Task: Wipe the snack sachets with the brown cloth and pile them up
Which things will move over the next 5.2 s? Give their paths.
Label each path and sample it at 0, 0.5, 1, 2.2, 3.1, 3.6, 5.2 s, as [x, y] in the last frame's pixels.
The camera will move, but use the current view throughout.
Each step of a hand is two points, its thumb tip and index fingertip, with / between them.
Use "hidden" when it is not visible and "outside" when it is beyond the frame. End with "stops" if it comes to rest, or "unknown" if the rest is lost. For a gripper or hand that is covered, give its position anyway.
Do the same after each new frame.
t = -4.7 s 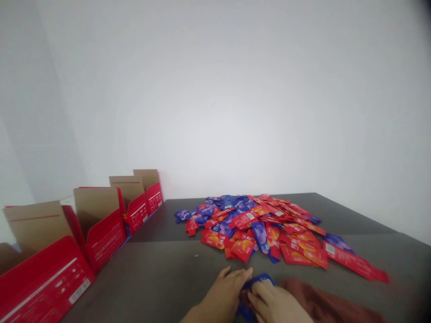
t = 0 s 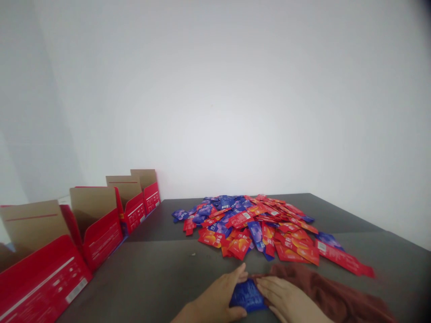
brown cloth: [327, 293] [312, 291] [325, 289] [324, 289] [294, 266] [297, 261] [299, 274]
blue snack sachet: [247, 295] [239, 298] [250, 290] [250, 287] [247, 268] [246, 261] [246, 257]
left hand: outside/[245, 266] [239, 317]/[244, 265] [236, 315]/[243, 264] [237, 309]/[249, 273] [238, 277]/[249, 269] [233, 259]/[235, 258] [236, 268]/[241, 266]
right hand: [270, 311]/[256, 293] [250, 306]/[238, 292] [276, 303]/[265, 290] [269, 286]/[259, 278] [241, 245]/[234, 237] [247, 238]/[243, 240] [248, 282]/[239, 276]

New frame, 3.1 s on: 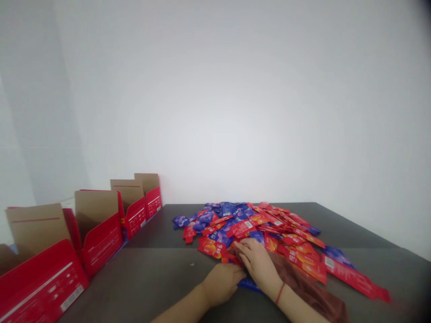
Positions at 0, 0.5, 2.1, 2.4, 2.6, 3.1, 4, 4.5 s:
brown cloth: [300, 284] [302, 278] [305, 292] [305, 288] [305, 291] [313, 293] [326, 302] [312, 300]
blue snack sachet: [248, 284] [247, 275] [247, 271] [197, 277] [173, 270] [165, 270] stops
red snack sachet: [211, 249] [211, 249] [211, 249] [211, 249] [211, 249] [218, 252] [246, 287] [239, 283]
left hand: [238, 293]/[250, 283] [234, 272]/[236, 271] [237, 283]/[242, 280] [180, 280]/[186, 278] [165, 267]/[172, 257] [214, 252]/[218, 250] [228, 290]/[236, 283] [222, 300]/[235, 265]
right hand: [242, 257]/[235, 248] [249, 250]/[245, 251] [249, 298]/[239, 290] [257, 296]/[248, 294] [254, 296]/[247, 295] [258, 294]/[246, 281] [267, 291]/[253, 287] [258, 311]/[243, 303]

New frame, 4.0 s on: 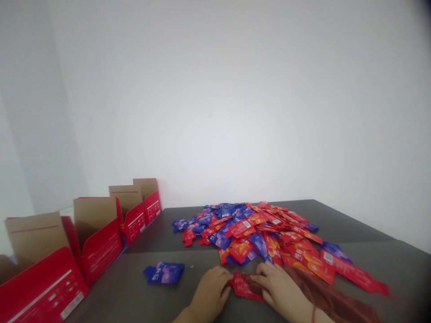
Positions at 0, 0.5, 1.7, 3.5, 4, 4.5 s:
brown cloth: [323, 296] [310, 295] [298, 291] [318, 299] [328, 301] [317, 302]
red snack sachet: [245, 285] [239, 282] hidden [248, 300] [252, 295] [252, 289]
left hand: [227, 290]/[236, 282] [222, 300]/[234, 264] [231, 297]/[236, 264] [228, 295]/[238, 269] [228, 293]/[239, 269] [227, 296]/[243, 277]
right hand: [266, 289]/[252, 285] [258, 309]/[243, 302] [244, 287]/[234, 278] [262, 295]/[253, 290] [278, 309]/[263, 299] [257, 316]/[252, 312]

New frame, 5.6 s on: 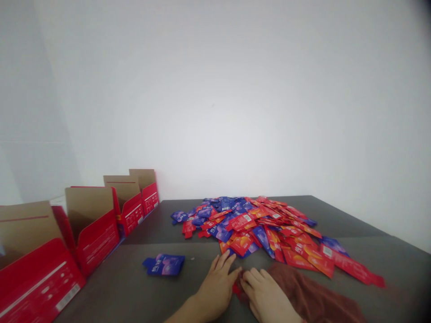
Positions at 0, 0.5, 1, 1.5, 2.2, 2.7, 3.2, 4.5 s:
brown cloth: [310, 294] [319, 292] [321, 292] [328, 288] [325, 292] [305, 286] [321, 292] [302, 280]
red snack sachet: [238, 290] [247, 289] [248, 286] [255, 288] [252, 284] [243, 289] [249, 289] [168, 256]
left hand: [230, 286]/[243, 271] [235, 286]/[244, 271] [235, 286]/[244, 271] [240, 292]/[246, 272] [235, 276]/[239, 274] [233, 287]/[237, 269] [232, 286]/[238, 275] [196, 233]/[190, 226]
right hand: [247, 292]/[241, 282] [259, 284]/[251, 276] [262, 286]/[254, 280] [273, 276]/[264, 270] [268, 271]/[255, 258] [253, 284]/[247, 276] [270, 292]/[261, 281] [255, 278]/[245, 270]

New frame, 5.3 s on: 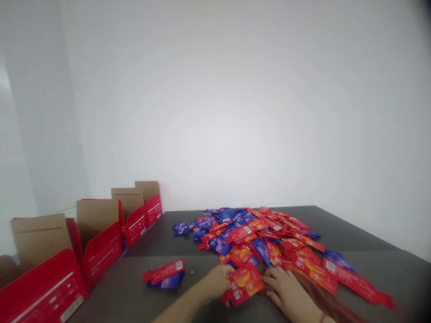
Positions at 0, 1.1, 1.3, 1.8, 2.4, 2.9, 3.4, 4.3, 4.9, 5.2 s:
brown cloth: [327, 301] [314, 299] [311, 300] [306, 298] [318, 295] [305, 295] [297, 299] [303, 299] [296, 302] [308, 300]
red snack sachet: [242, 284] [249, 291] [246, 292] [236, 291] [244, 291] [237, 288] [237, 288] [236, 288] [235, 289] [246, 289]
left hand: [232, 287]/[239, 281] [234, 292]/[241, 291] [233, 291]/[235, 293] [225, 293]/[232, 284] [223, 293]/[233, 284] [224, 289]/[234, 285] [229, 285]/[235, 287] [228, 284]/[237, 270] [232, 293]/[237, 273] [238, 306]/[239, 276]
right hand: [271, 292]/[259, 283] [265, 286]/[261, 287] [260, 288]/[255, 284] [249, 305]/[244, 292] [264, 297]/[255, 284] [249, 289]/[243, 278] [239, 289]/[235, 284] [252, 294]/[246, 289] [246, 297]/[238, 286] [266, 289]/[262, 291]

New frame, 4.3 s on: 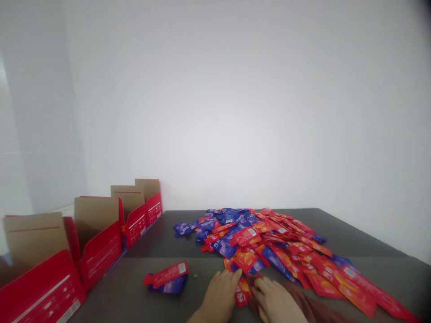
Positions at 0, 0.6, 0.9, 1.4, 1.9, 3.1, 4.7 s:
brown cloth: [313, 307] [305, 309] [318, 308] [320, 310] [294, 303] [308, 296] [305, 294]
red snack sachet: [242, 293] [240, 293] [252, 294] [245, 284] [233, 295] [240, 297] [240, 297]
left hand: [233, 288]/[242, 274] [238, 298]/[242, 277] [244, 312]/[244, 280] [237, 290]/[239, 275] [229, 298]/[243, 291] [211, 286]/[214, 276] [244, 229]/[235, 223]
right hand: [258, 299]/[251, 294] [252, 302]/[244, 290] [273, 294]/[269, 296] [265, 283]/[255, 270] [243, 303]/[236, 296] [272, 289]/[264, 293] [269, 286]/[263, 290]

